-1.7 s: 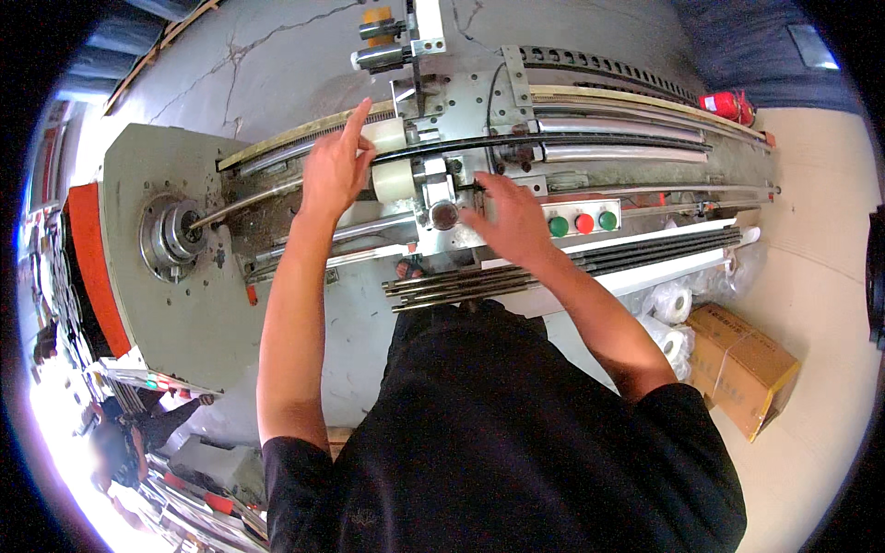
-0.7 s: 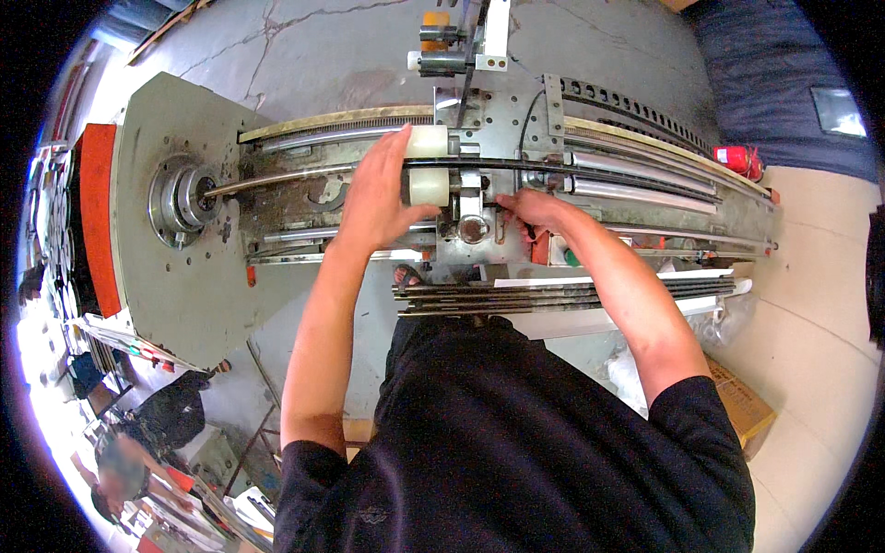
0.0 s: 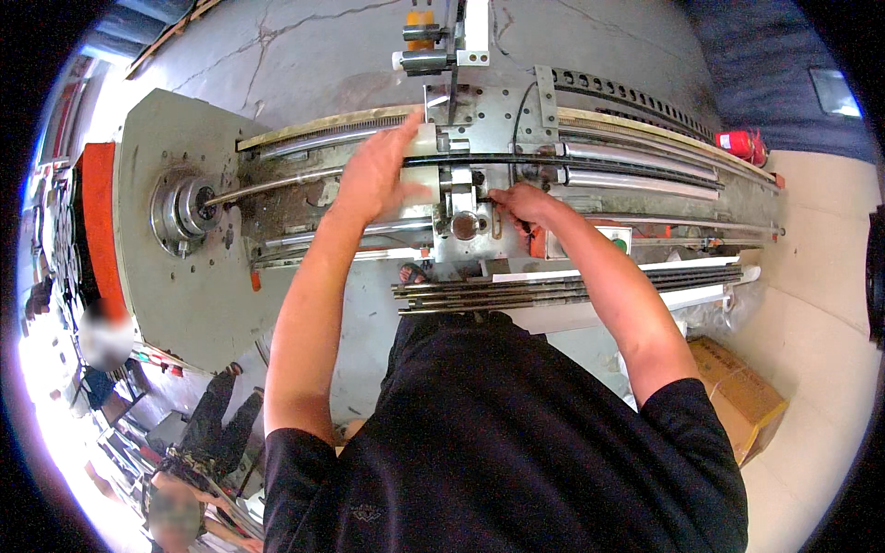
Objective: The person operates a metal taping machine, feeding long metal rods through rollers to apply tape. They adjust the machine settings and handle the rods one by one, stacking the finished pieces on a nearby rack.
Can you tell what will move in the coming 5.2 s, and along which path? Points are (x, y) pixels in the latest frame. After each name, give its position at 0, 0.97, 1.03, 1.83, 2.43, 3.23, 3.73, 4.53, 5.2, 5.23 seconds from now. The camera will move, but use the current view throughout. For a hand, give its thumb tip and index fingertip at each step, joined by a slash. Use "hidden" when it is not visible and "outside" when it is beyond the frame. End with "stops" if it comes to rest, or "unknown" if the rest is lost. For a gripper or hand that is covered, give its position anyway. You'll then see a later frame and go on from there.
long metal rod with black wrapped section: (477, 158) (477, 158) (477, 158) (489, 152) (483, 170) (546, 169) (590, 175) (580, 177) (568, 194) (570, 192)
sliding metal carriage with white rollers and tape head: (491, 171) (491, 171) (491, 171) (499, 164) (475, 176) (595, 162) (614, 168) stops
left hand: (423, 201)/(411, 114) (173, 361)/(163, 359) (181, 355)/(169, 347) (346, 159)/(368, 158) (333, 166)/(347, 167) (312, 172)/(329, 168) (425, 163)/(438, 153) (531, 149)/(522, 160) (546, 161)/(519, 156) (544, 163)/(514, 159)
right hand: (490, 190)/(511, 219) (528, 219)/(538, 197) (524, 232)/(534, 209) (455, 247)/(454, 237) (425, 260)/(420, 258) (575, 183)/(575, 161) (647, 181)/(649, 168) (754, 201)/(758, 211) (749, 186)/(745, 189) (745, 180)/(741, 184)

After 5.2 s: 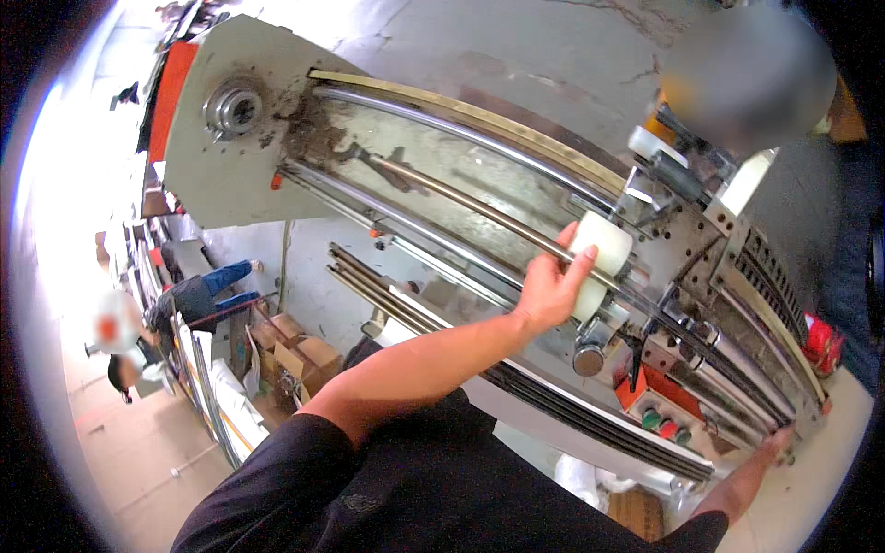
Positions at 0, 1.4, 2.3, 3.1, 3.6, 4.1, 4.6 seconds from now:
long metal rod with black wrapped section: (636, 299) (645, 253) (650, 254) (626, 255) (645, 275) (649, 288) (649, 288)
sliding metal carriage with white rollers and tape head: (664, 307) (672, 309) (672, 310) (639, 281) (671, 325) (654, 307) (644, 302)
left hand: (591, 252)/(575, 229) (602, 224)/(585, 208) (598, 213)/(580, 206) (626, 317)/(560, 293) (571, 217)/(490, 194) (664, 365)/(667, 319) (677, 341)/(685, 303)
right hand: (795, 417)/(790, 417) (807, 420)/(790, 419) (798, 425)/(784, 433) (806, 429)/(796, 426) (808, 428)/(792, 442) (778, 414)/(785, 412) (772, 422)/(778, 418)

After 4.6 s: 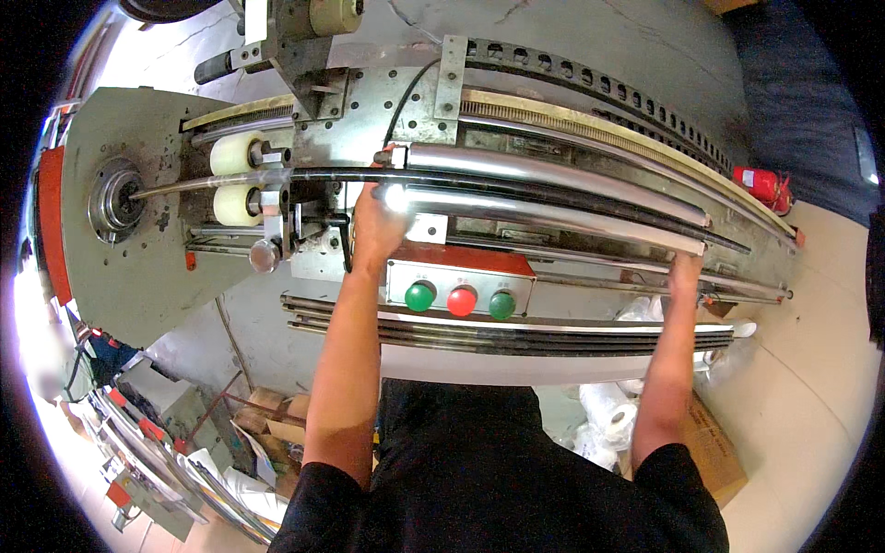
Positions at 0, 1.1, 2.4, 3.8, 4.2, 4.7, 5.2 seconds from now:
long metal rod with black wrapped section: (380, 174) (380, 174) (350, 156) (369, 155) (376, 155) (373, 158) (366, 160)
sliding metal carriage with white rollers and tape head: (353, 187) (352, 180) (379, 167) (397, 164) (391, 163) (384, 165) (382, 171)
left hand: (412, 200)/(394, 162) (409, 196)/(376, 158) (220, 156)/(246, 182) (233, 153)/(257, 172) (224, 154)/(250, 176) (225, 151)/(246, 171) (226, 152)/(249, 168)
right hand: (677, 238)/(685, 231) (675, 245)/(681, 235) (721, 222)/(707, 222) (720, 217)/(710, 229) (713, 220)/(701, 225) (710, 223)/(701, 226) (713, 228)/(700, 240)

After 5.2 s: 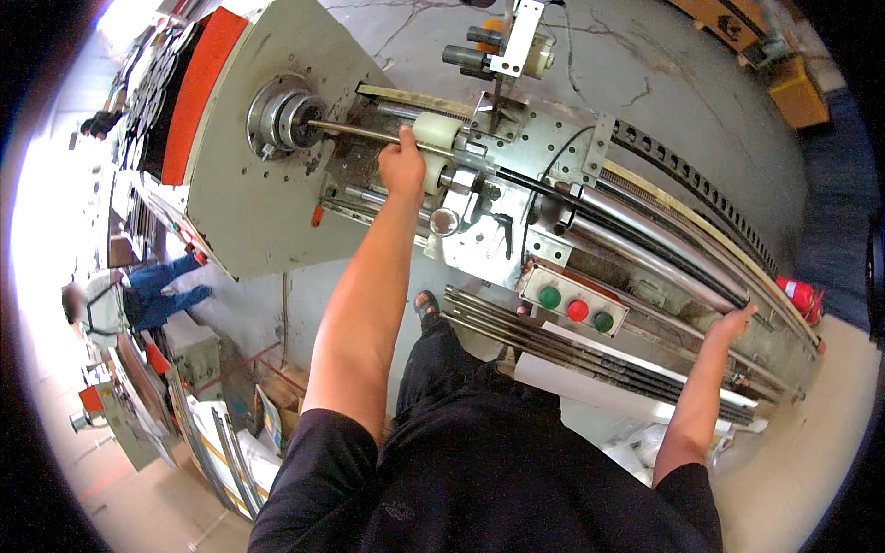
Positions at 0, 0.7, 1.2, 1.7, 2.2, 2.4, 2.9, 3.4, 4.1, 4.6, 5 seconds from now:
long metal rod with black wrapped section: (528, 182) (419, 150) stops
sliding metal carriage with white rollers and tape head: (523, 196) (485, 180) stops
left hand: (405, 127)/(415, 151) (398, 251)/(399, 241) (459, 261)/(474, 244) (467, 264)/(486, 249) (496, 264)/(509, 244) (487, 262)/(500, 244) (487, 263)/(498, 246) (487, 262)/(497, 247) (487, 259)/(494, 245) (472, 255)/(476, 251) (375, 321)/(376, 304)
right hand: (755, 302)/(742, 314) (465, 329)/(456, 325) (482, 269)/(494, 261) (503, 301)/(504, 291) (501, 298)/(502, 288) (498, 294)/(500, 283) (503, 302)/(504, 285) (492, 295)/(497, 284) (487, 285)/(493, 278) (487, 295)/(491, 286) (516, 460)/(509, 453)

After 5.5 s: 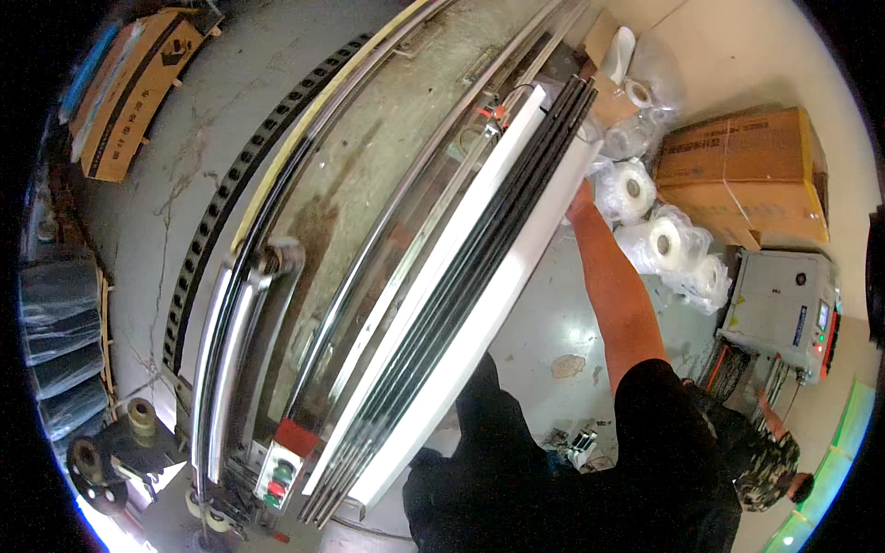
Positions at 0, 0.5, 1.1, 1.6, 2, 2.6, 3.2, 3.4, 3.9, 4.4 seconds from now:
left hand: (393, 462)/(392, 465) (403, 438)/(405, 445) (412, 461)/(418, 467) (480, 510)/(487, 510) (450, 534)/(444, 533) outside outside outside outside outside
right hand: (559, 163)/(550, 163) (551, 153)/(546, 155) (553, 150)/(551, 152) (550, 283)/(549, 280) (406, 524)/(403, 517) outside outside stops

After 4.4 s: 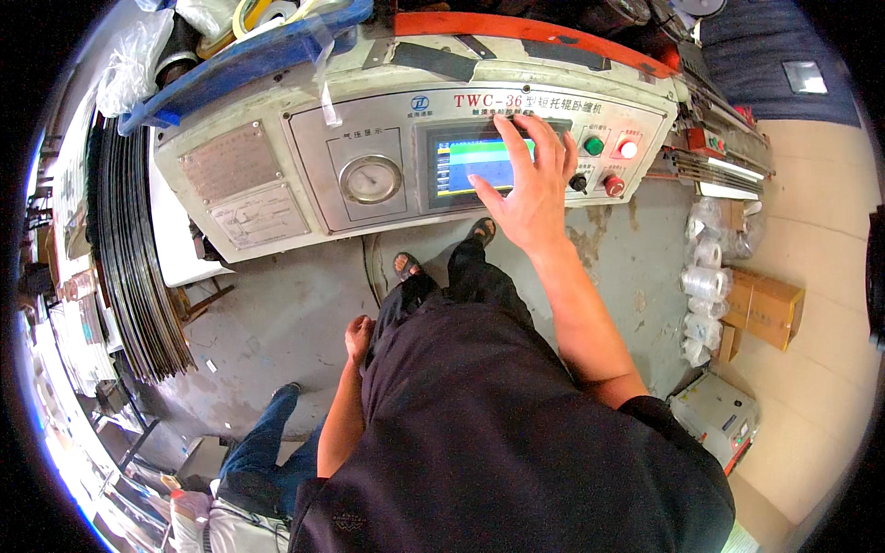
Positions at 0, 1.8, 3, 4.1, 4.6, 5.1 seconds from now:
long metal rod with black wrapped section: (671, 81) (671, 81) (680, 94) (697, 100) stops
left hand: (366, 316)/(366, 315) (628, 174)/(617, 165) (648, 71)/(634, 81) (662, 69)/(644, 58) (683, 98)/(675, 78) (675, 98)/(666, 79)
right hand: (480, 179)/(499, 123) (689, 238)/(691, 221) (683, 126)/(679, 128) (692, 139)/(694, 140) (690, 134)/(688, 137) (681, 134)/(678, 135)

